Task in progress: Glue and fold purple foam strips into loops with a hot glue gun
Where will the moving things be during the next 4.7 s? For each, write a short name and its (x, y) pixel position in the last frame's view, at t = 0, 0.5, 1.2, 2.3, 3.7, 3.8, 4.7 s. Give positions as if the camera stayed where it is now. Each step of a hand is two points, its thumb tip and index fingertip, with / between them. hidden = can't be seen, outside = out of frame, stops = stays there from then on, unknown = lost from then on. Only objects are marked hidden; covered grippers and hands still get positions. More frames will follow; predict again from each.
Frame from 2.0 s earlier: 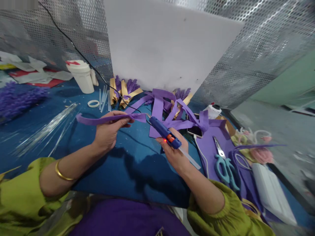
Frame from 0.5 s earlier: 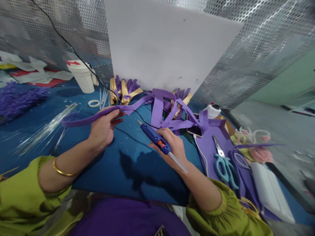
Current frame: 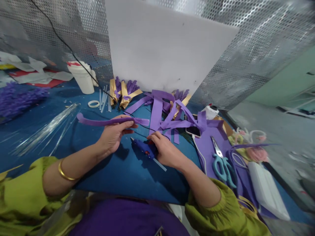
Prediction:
narrow folded purple foam strip: (113, 121) (120, 124) (123, 127) (114, 133) (111, 134) (111, 134) (114, 132)
left hand: (136, 122)/(132, 121) (144, 124)/(138, 122) (148, 129)/(142, 125) (149, 138)/(149, 139) (149, 140)/(150, 142) (149, 140)/(151, 141) (149, 136)/(149, 137)
right hand: (156, 151)/(146, 141) (157, 133)/(161, 130) (157, 132)/(162, 130) (156, 134)/(157, 135) (152, 137)/(160, 132) (153, 137)/(160, 133) (154, 137)/(161, 132)

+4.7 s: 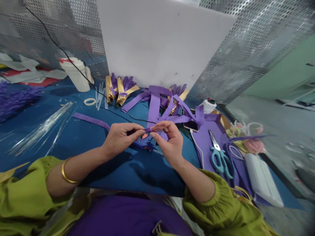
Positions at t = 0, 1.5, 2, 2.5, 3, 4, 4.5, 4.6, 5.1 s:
narrow folded purple foam strip: (109, 128) (109, 128) (110, 129) (111, 131) (115, 127) (146, 116) (148, 108) (149, 107) (145, 104)
left hand: (145, 131)/(146, 132) (146, 135)/(147, 134) (147, 136)/(147, 134) (146, 136)/(146, 135) (149, 131)/(148, 132) (136, 115)/(132, 118) (123, 102)/(118, 104) (122, 101)/(118, 103) (110, 93)/(107, 94)
right hand: (151, 132)/(158, 127) (151, 131)/(150, 134) (150, 131)/(150, 135) (149, 132)/(149, 135) (153, 128)/(151, 128) (165, 119)/(165, 123) (176, 114)/(179, 123) (178, 114)/(180, 122) (184, 113)/(185, 118)

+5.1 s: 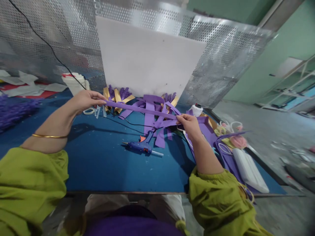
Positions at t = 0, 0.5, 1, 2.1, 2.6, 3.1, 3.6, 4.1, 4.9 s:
narrow folded purple foam strip: (141, 109) (141, 110) (142, 108) (239, 128) (227, 138) (219, 146) (212, 152) (212, 152) hidden
wide purple foam strip: hidden hidden hidden hidden hidden hidden hidden (171, 123) (152, 106)
left hand: (110, 101)/(106, 102) (106, 103)/(108, 101) (109, 99)/(109, 97) (130, 110)/(130, 109) (131, 115)/(130, 114) (131, 116)/(130, 115) (131, 117)/(131, 118) (135, 121)/(133, 120) (135, 122)/(134, 122)
right hand: (176, 116)/(177, 121) (178, 116)/(177, 118) (181, 117)/(177, 118) (242, 113)/(235, 114) unknown

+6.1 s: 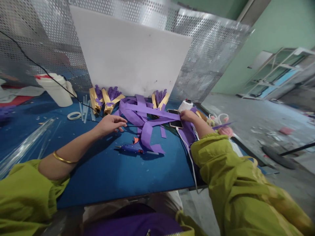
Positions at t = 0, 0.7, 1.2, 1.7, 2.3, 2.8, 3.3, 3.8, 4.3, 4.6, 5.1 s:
wide purple foam strip: (150, 111) (124, 123) stops
left hand: (129, 125)/(128, 124) (130, 128)/(129, 118) (130, 130)/(130, 119) (130, 129)/(130, 117) (125, 115)/(127, 114) stops
right hand: (177, 115)/(178, 113) (163, 104)/(165, 101) (167, 117)/(177, 118) unknown

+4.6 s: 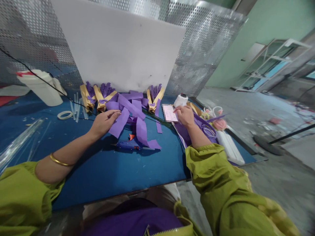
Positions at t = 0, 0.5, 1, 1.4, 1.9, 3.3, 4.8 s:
wide purple foam strip: (120, 122) (120, 122) (120, 122) (120, 122) (120, 122) (111, 118) (108, 105)
wide purple foam strip: (131, 107) (131, 107) (131, 107) (131, 107) (131, 107) (115, 100) (119, 98)
left hand: (120, 112)/(121, 113) (120, 112)/(121, 113) (120, 113)/(121, 113) (121, 114)/(121, 113) (124, 120)/(120, 119) (85, 92)/(88, 90) (66, 90)/(74, 90)
right hand: (178, 111)/(173, 112) (175, 112)/(171, 114) (182, 107)/(176, 107) (179, 105)/(173, 103) (121, 135)/(125, 128) (132, 127)/(134, 130) (144, 111)/(145, 111)

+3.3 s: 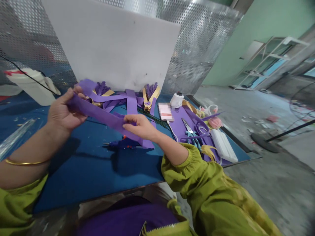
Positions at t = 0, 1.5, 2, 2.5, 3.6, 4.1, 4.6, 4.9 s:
wide purple foam strip: (103, 117) (101, 103) (84, 120) (98, 138) (116, 124) (115, 124) (114, 127) (115, 129)
wide purple foam strip: (109, 98) (114, 97) (103, 99) (87, 101) stops
left hand: (76, 90)/(79, 89) (57, 89)/(65, 89) unknown
right hand: (124, 125)/(126, 128) (138, 109)/(140, 109) (137, 109)/(135, 107) (123, 131)/(115, 133) (128, 120)/(127, 120) (128, 120)/(127, 122) (125, 124)/(122, 123) (124, 126)/(121, 126)

